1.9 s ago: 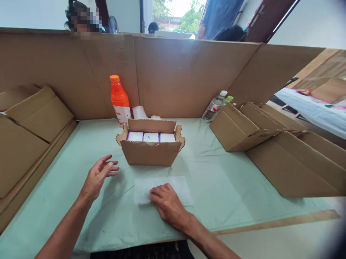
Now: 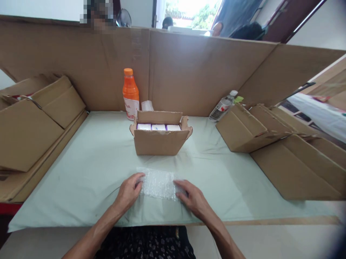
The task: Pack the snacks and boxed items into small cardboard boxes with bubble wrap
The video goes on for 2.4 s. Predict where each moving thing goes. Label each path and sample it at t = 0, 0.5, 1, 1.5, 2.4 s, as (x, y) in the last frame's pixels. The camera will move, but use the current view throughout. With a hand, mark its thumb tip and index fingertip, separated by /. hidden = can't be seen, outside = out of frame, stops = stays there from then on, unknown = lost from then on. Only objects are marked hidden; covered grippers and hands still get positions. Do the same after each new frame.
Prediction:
cardboard box of purple-and-white cartons: (160, 137) (160, 137) (160, 137) (161, 136) (269, 186)
wide bubble wrap sheet: (158, 183) (165, 115) (163, 127) (161, 127) (268, 177)
left hand: (140, 182)/(146, 175) (142, 116)/(147, 117) (149, 126)/(150, 124) (144, 143)/(139, 135) (230, 170)/(230, 157)
right hand: (179, 191)/(174, 181) (186, 118)/(179, 117) (179, 126)/(178, 123) (178, 142)/(178, 135) (280, 209)/(280, 212)

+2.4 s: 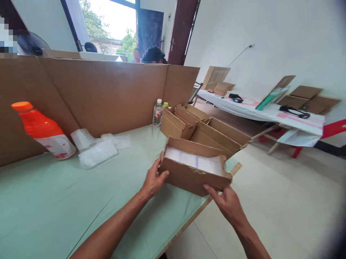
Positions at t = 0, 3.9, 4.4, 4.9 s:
cardboard box of purple-and-white cartons: (195, 169) (195, 150) stops
cardboard box with white tablet package: hidden (26, 256) (7, 258) (59, 195)
bubble wrap strip: (98, 153) (94, 152) (98, 150) (133, 168)
left hand: (169, 170)/(167, 157) outside outside unknown
right hand: (206, 183)/(209, 183) (106, 154)/(102, 155) (113, 147)/(114, 145) (127, 187)/(126, 170)

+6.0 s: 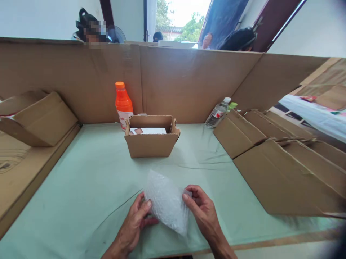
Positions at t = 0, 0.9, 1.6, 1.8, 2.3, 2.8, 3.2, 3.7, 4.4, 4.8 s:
bubble wrap strip: (167, 201) (150, 216) (146, 209) (145, 199) (147, 201) (147, 203) (148, 207) (145, 206) (165, 193) (174, 129)
left hand: (151, 198)/(151, 190) (142, 162)/(142, 156) (133, 225)/(142, 216) (130, 219)/(134, 200) (135, 234)/(143, 226) (137, 232)/(141, 219) (137, 221)/(141, 208) (135, 211)/(135, 198) (144, 196)/(140, 174) (137, 138)/(143, 132)
right hand: (183, 193)/(182, 191) (171, 224)/(164, 227) (162, 249)/(150, 244) (154, 215)/(153, 204) (157, 230)/(152, 225) (156, 231)/(150, 224) (156, 235)/(151, 221) (155, 219)/(150, 208) (173, 195)/(170, 190) (177, 122)/(177, 123)

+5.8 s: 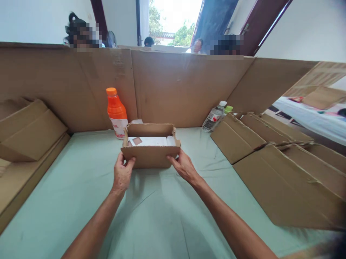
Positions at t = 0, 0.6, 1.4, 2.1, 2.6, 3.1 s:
cardboard box with white tablet package: (151, 150) (194, 158) (229, 141) stops
cardboard box of snack bags: (30, 131) (30, 131) (30, 131) (30, 131) (26, 128) (70, 156)
bubble wrap strip: (170, 141) (234, 161) (245, 145) hidden hidden hidden
left hand: (136, 157)/(132, 150) (177, 162)/(172, 151) (212, 156)/(209, 144) (193, 243)/(198, 231) (5, 131)/outside (8, 171)/(13, 175)
right hand: (169, 157)/(169, 148) (213, 174)/(217, 160) (220, 172)/(226, 161) (189, 189)/(186, 177) unknown

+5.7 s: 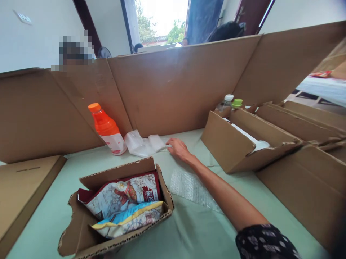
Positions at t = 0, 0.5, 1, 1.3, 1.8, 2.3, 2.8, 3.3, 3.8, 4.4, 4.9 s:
cardboard box of snack bags: hidden hidden hidden (124, 193) (131, 184) stops
long bubble wrap strip: (157, 143) (162, 141) (199, 221) (199, 221) (189, 205) outside outside outside outside outside outside
thin bubble wrap strip: (194, 190) (194, 190) (194, 190) (194, 190) (194, 190) (194, 190) (194, 190) (194, 190) (187, 206) outside (140, 255)
right hand: (168, 148)/(165, 145) (168, 135)/(168, 139) (218, 209)/(216, 191) (164, 208)/(159, 188) (195, 223)/(191, 218) outside outside (156, 212)/(155, 204) (207, 227)/(199, 224) outside outside

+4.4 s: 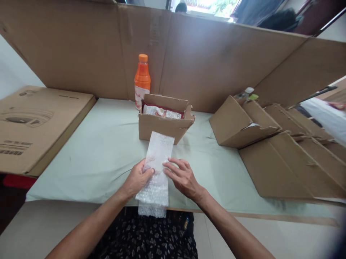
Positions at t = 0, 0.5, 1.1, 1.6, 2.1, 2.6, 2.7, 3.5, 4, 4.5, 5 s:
long bubble wrap strip: (152, 208) (150, 208) (149, 217) (150, 209) (155, 176) (154, 175) (153, 173) (153, 170) (150, 184) (200, 103) (158, 107)
thin bubble wrap strip: (157, 167) (156, 163) (154, 168) (154, 173) (155, 165) (154, 168) (154, 167) (153, 170) (150, 184) (202, 113) (158, 112)
left hand: (158, 170)/(157, 162) (149, 166)/(145, 155) (147, 172)/(144, 161) (143, 176)/(142, 162) (144, 180)/(143, 165) (144, 189)/(149, 177) (145, 184)/(147, 172) (142, 179)/(137, 167) (152, 191)/(143, 168) (149, 127)/(154, 112) (147, 130)/(155, 128)
right hand: (170, 172)/(162, 172) (169, 194)/(163, 185) (166, 222)/(154, 220) (167, 217)/(156, 216) (163, 181)/(164, 171) (160, 188)/(155, 184) (161, 188)/(157, 181) (157, 180)/(153, 172) (152, 190)/(149, 181) (200, 116)/(200, 112) (167, 113)/(166, 114)

